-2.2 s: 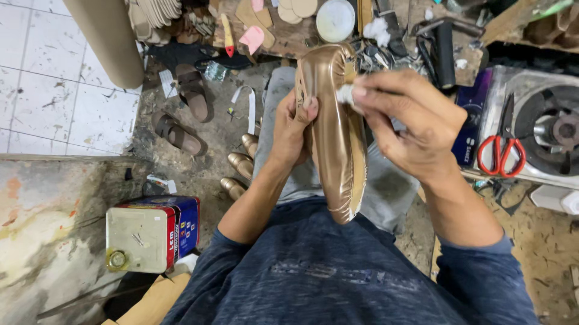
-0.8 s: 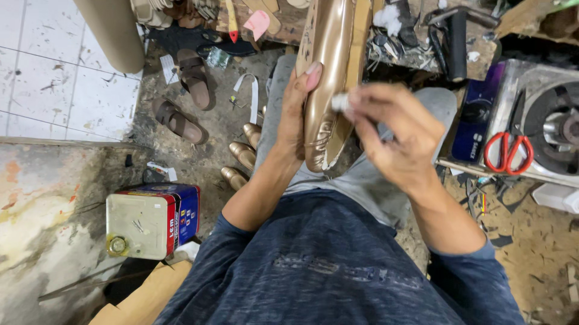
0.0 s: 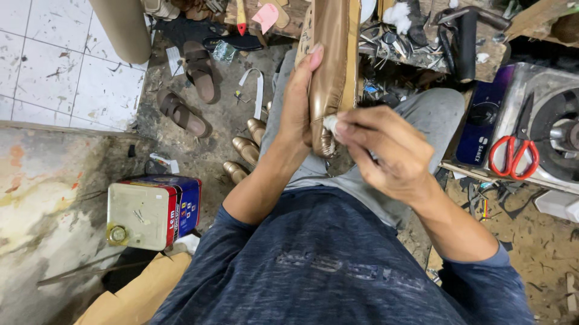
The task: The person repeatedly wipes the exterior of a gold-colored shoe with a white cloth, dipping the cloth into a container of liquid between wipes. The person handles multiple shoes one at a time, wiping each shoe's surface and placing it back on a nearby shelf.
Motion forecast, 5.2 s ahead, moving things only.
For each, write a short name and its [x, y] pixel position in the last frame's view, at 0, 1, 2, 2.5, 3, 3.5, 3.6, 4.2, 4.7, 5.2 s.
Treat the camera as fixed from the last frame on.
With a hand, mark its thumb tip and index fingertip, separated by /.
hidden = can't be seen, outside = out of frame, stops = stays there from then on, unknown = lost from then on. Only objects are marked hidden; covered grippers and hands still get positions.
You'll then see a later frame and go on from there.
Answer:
gold flat shoe: [331, 68] [302, 113] [273, 96] [323, 73] [349, 67] [355, 72] [352, 73] [359, 83] [359, 93] [360, 101]
small white cloth wad: [332, 125] [397, 4] [375, 6] [381, 4] [370, 72] [379, 81] [377, 92] [380, 89] [377, 100] [375, 96]
left hand: [316, 51]/[335, 50] [274, 98]/[292, 89] [296, 124]/[241, 81] [346, 109]/[300, 64] [361, 113]/[342, 71] [365, 112]/[355, 68] [365, 112]/[355, 67] [371, 119]/[356, 60] [374, 134]/[358, 57] [375, 142]/[358, 58]
right hand: [344, 133]/[347, 125] [396, 9]/outside [373, 11]/outside [387, 12]/outside [380, 74]/[387, 67] [389, 87]/[394, 76] [388, 91]/[394, 80] [388, 98]/[395, 88] [388, 104]/[390, 91] [392, 99]/[393, 86]

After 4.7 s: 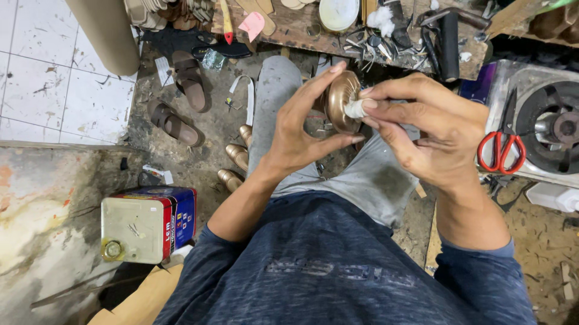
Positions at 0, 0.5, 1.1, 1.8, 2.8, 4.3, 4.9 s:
gold flat shoe: [342, 101] [343, 108] [334, 123] [329, 127] [331, 124] [338, 136] [331, 126]
small white cloth wad: [356, 109] [354, 105] [346, 95] [346, 92] [336, 114] [364, 67] [420, 54]
left hand: [359, 140]/[338, 67] [360, 148]/[338, 68] [329, 115]/[324, 66] [326, 100]/[332, 65] [310, 68]/[333, 67] [324, 110]/[345, 76] [296, 109]/[340, 92]
right hand: [368, 112]/[368, 101] [372, 107]/[370, 95] [359, 90]/[361, 84] [358, 94]/[360, 87] [345, 126]/[344, 121] [371, 82]/[373, 74] [428, 58]/[442, 41]

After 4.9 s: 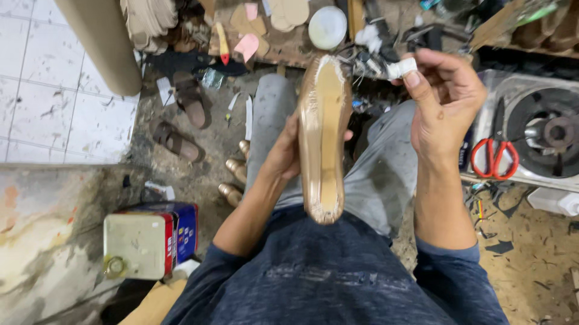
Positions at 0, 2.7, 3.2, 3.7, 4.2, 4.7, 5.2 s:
gold flat shoe: hidden hidden outside [309, 79] [304, 95] [310, 92] [308, 88]
small white cloth wad: [402, 69] [377, 91] [389, 89] [385, 52] [310, 77] [304, 100] [292, 147]
right hand: [410, 72]/[421, 56] [379, 89]/[383, 77] [392, 89]/[394, 77] [386, 67]/[402, 47] [316, 84]/[322, 71] [307, 109]/[310, 96] [299, 156]/[300, 146]

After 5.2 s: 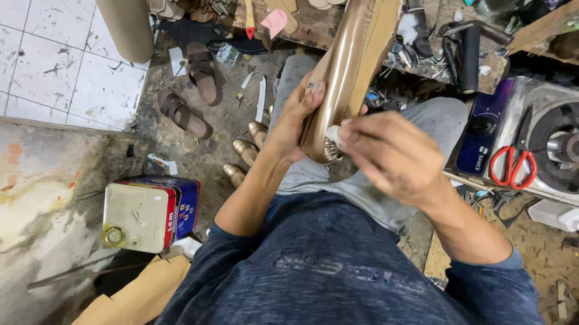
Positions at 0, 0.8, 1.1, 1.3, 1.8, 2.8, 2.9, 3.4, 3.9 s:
gold flat shoe: [349, 74] [360, 100] [320, 93] [303, 105] [302, 119] [356, 85] [359, 84] [355, 83] [355, 88]
small white cloth wad: [334, 135] [455, 6] [403, 11] [400, 11] [387, 27] [387, 65] [392, 57] [378, 110] [378, 122]
left hand: [316, 90]/[337, 66] [346, 158]/[300, 47] [324, 138]/[297, 76] [303, 130]/[281, 87] [310, 151]/[278, 106] [349, 119]/[348, 90] [350, 119]/[352, 90] [348, 112]/[353, 81] [352, 116]/[354, 76]
right hand: [339, 145]/[344, 135] [463, 20]/[449, 9] [416, 19]/[419, 1] [397, 11]/outside [390, 35]/[390, 25] [395, 70]/[405, 51] [401, 61]/[411, 41] [391, 109]/[395, 93] [391, 124]/[390, 111]

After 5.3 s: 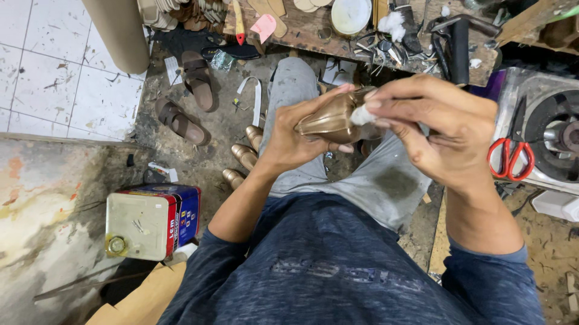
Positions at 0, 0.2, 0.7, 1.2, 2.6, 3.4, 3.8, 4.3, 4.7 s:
gold flat shoe: [339, 117] [335, 119] [339, 115] [337, 115] [318, 97] [331, 98] [323, 90] [325, 89] [321, 85]
small white cloth wad: [363, 115] [356, 117] [359, 85] [356, 74] [406, 76] [367, 64] [336, 114] [339, 108] [329, 126]
left hand: [348, 152]/[345, 84] [348, 151]/[343, 86] [336, 127]/[323, 85] [324, 110]/[323, 74] [289, 81]/[334, 79] [315, 95]/[313, 57] [308, 84]/[299, 47] [309, 76]/[298, 44] [307, 72]/[296, 48]
right hand: [378, 111]/[373, 102] [372, 115]/[372, 107] [367, 86]/[378, 77] [364, 80]/[373, 67] [408, 85]/[427, 72] [372, 71]/[381, 62] [341, 119]/[345, 106] [347, 116]/[352, 103] [336, 139]/[337, 130]

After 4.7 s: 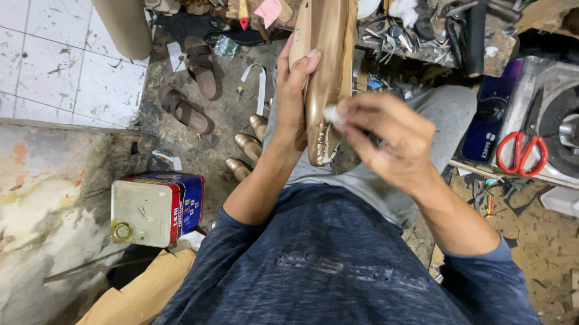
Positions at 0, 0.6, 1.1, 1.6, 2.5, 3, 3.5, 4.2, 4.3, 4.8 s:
gold flat shoe: [326, 70] [322, 71] [303, 120] [288, 108] [349, 82] [361, 76] [358, 80] [357, 83] [356, 84] [357, 88]
small white cloth wad: [333, 114] [324, 121] [394, 2] [381, 11] [385, 68] [387, 86] [388, 98] [382, 108] [386, 103] [378, 116]
left hand: [311, 57]/[300, 31] [308, 58]/[301, 41] [277, 102]/[294, 90] [299, 146]/[268, 88] [363, 133]/[330, 97] [365, 126]/[357, 104] [370, 127]/[359, 97] [368, 128]/[360, 96] [368, 129]/[361, 93] [367, 128]/[359, 87]
right hand: [340, 127]/[340, 118] [337, 136]/[340, 130] [392, 4]/outside [381, 18]/[381, 8] [395, 74]/[402, 60] [396, 88]/[404, 75] [394, 107]/[403, 92] [391, 113]/[395, 98] [395, 106]/[402, 88] [388, 120]/[390, 109]

